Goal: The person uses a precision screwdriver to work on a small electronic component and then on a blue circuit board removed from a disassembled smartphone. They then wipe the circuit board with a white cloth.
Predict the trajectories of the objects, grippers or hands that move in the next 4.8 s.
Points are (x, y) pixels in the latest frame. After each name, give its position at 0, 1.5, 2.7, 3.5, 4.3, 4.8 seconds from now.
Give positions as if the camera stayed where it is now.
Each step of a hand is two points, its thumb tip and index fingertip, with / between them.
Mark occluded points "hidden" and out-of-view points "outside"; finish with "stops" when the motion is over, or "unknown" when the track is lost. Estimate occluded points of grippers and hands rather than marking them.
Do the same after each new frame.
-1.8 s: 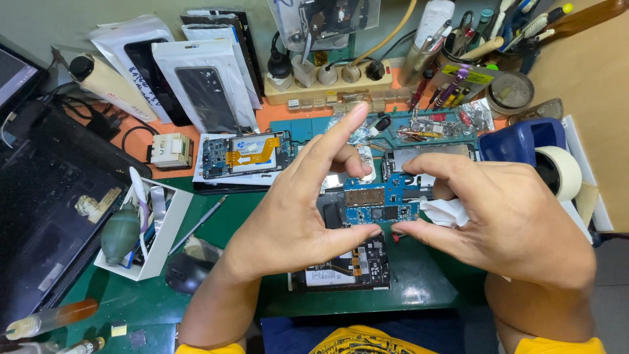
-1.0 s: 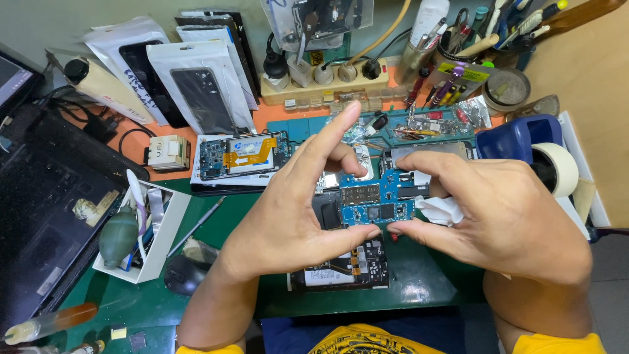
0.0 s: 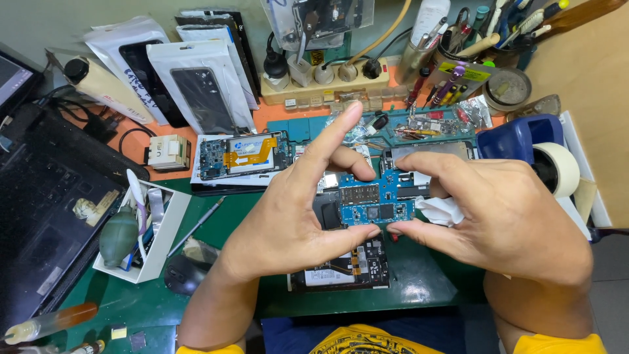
blue circuit board: (378, 200) (365, 202) (361, 171) (386, 176) stops
white cloth: (439, 209) (382, 187) (437, 185) (453, 197) (448, 199) (448, 201)
left hand: (376, 226)/(354, 108) (376, 209)/(342, 99) (356, 172)/(353, 135) (377, 209)/(354, 144) (379, 210)/(351, 154) (378, 211)/(350, 151)
right hand: (399, 229)/(406, 167) (392, 188)/(389, 183) (394, 220)/(412, 155) (410, 204)/(414, 139) (412, 198)/(409, 139) (413, 203)/(410, 136)

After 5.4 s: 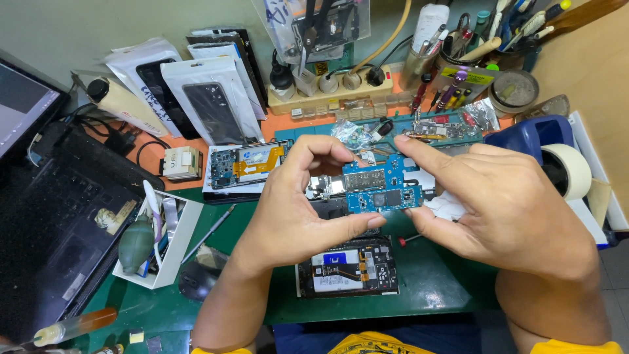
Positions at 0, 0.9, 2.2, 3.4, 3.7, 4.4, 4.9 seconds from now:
right hand: (409, 211)/(406, 141) (409, 213)/(401, 151) (409, 200)/(406, 147) (408, 204)/(407, 154) (406, 208)/(407, 152) (406, 213)/(409, 148) (404, 218)/(404, 151)

